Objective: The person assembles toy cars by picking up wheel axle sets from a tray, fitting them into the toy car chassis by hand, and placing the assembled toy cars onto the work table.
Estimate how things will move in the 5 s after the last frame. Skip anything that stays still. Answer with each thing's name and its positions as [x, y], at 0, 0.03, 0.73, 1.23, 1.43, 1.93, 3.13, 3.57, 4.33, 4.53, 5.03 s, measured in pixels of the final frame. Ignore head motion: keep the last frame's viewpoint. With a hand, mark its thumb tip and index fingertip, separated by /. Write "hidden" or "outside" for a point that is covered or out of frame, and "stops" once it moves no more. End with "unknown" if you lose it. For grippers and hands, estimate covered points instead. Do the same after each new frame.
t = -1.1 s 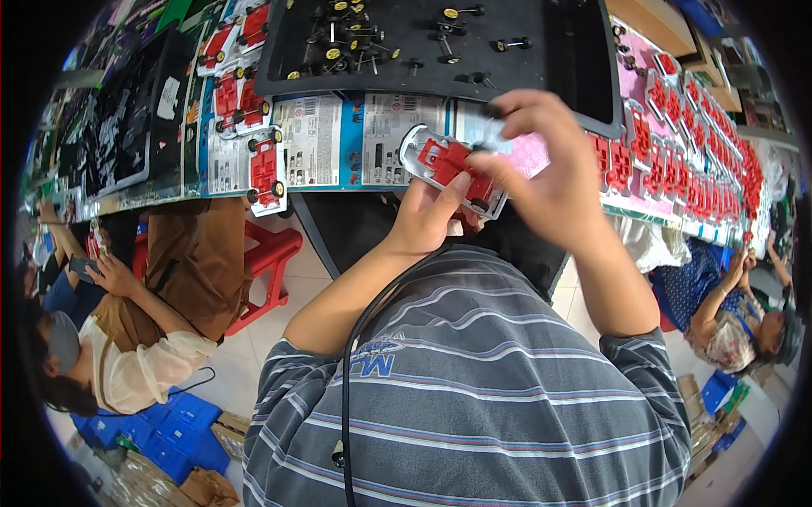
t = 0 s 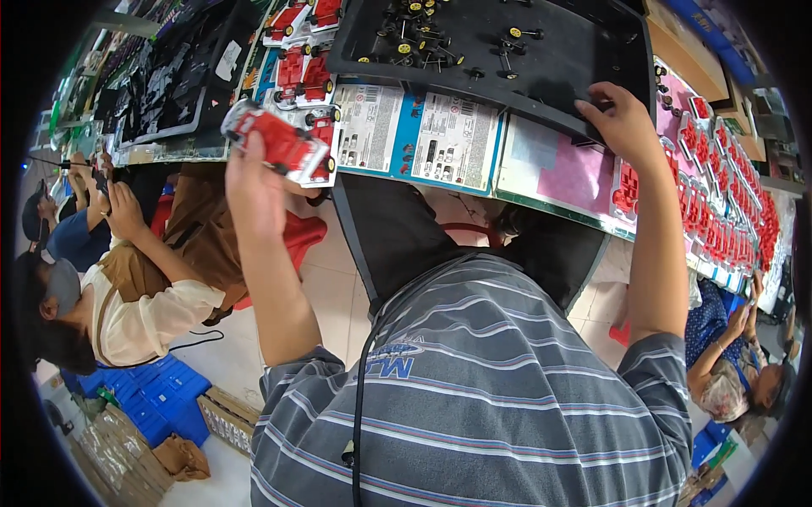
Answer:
red and white toy car: [625, 188] [625, 188] [625, 188] [625, 188] [625, 188] [618, 208] [551, 202] [541, 198] [531, 204] [532, 197] [516, 185]
black wheel axle set: [299, 155] [281, 150] [285, 175] hidden hidden hidden hidden hidden hidden hidden hidden
black wheel axle set: hidden hidden [616, 93] [639, 200] [623, 217] [612, 242] [569, 224] [569, 219] [511, 186] [511, 177] [492, 166]
black wheel axle set: hidden hidden hidden [593, 118] [593, 118] [593, 118] [593, 118] [593, 118] [590, 106] [590, 104] [561, 171]
left hand: [252, 137]/[262, 118] [243, 138]/[253, 121] [273, 134]/[280, 136] [277, 129]/[254, 120] [449, 154]/[446, 132] [614, 201]/[607, 192] [546, 200]/[549, 199] [537, 200]/[541, 201] [533, 214]/[533, 210] [531, 207]/[535, 204] [516, 188]/[520, 188]
right hand: [582, 104]/[596, 94] [580, 104]/[592, 93] [604, 93]/[608, 88] [631, 207]/[646, 205] [610, 208]/[632, 207] [598, 245]/[618, 238] [557, 242]/[582, 210] [551, 237]/[585, 201] [590, 131]/[604, 111] [588, 111]/[590, 99] [553, 192]/[570, 154]

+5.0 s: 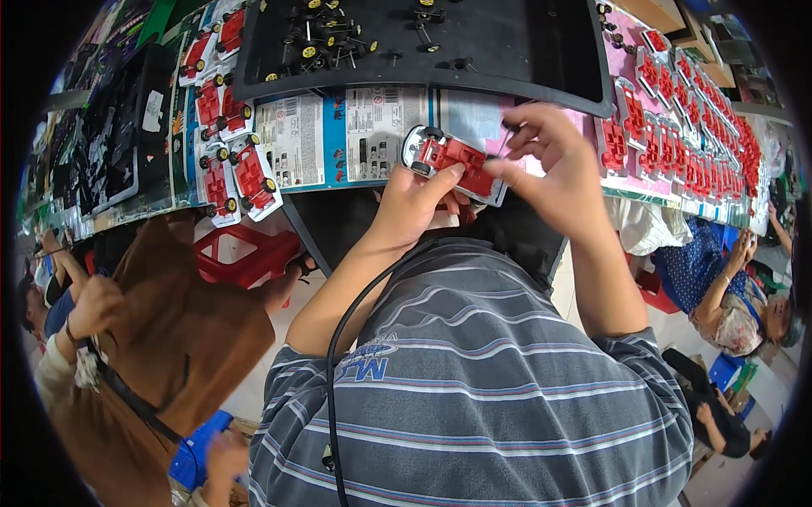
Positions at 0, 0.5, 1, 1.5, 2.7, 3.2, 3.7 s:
red and white toy car: [454, 165] [461, 170] [465, 167] [472, 170] [476, 178] [475, 184] [447, 185]
black wheel axle set: [428, 150] [432, 155] [432, 151] [431, 156] [433, 162] [433, 165] [410, 158]
black wheel axle set: [506, 137] [496, 179] [500, 169] [476, 37] hidden hidden hidden
black wheel axle set: hidden hidden hidden [621, 34] [495, 185] [495, 192] [471, 194]
left hand: [457, 167]/[464, 165] [461, 169]/[467, 168] [461, 170]/[464, 162] [457, 171]/[465, 172] [463, 176]/[469, 166] [479, 193]/[473, 181] [446, 187]/[443, 170]
right hand: [496, 164]/[508, 118] [491, 203]/[501, 159] [499, 197]/[508, 148] [616, 33]/[624, 33] [488, 215]/[507, 179] [484, 220]/[501, 172] [524, 189]/[539, 170]

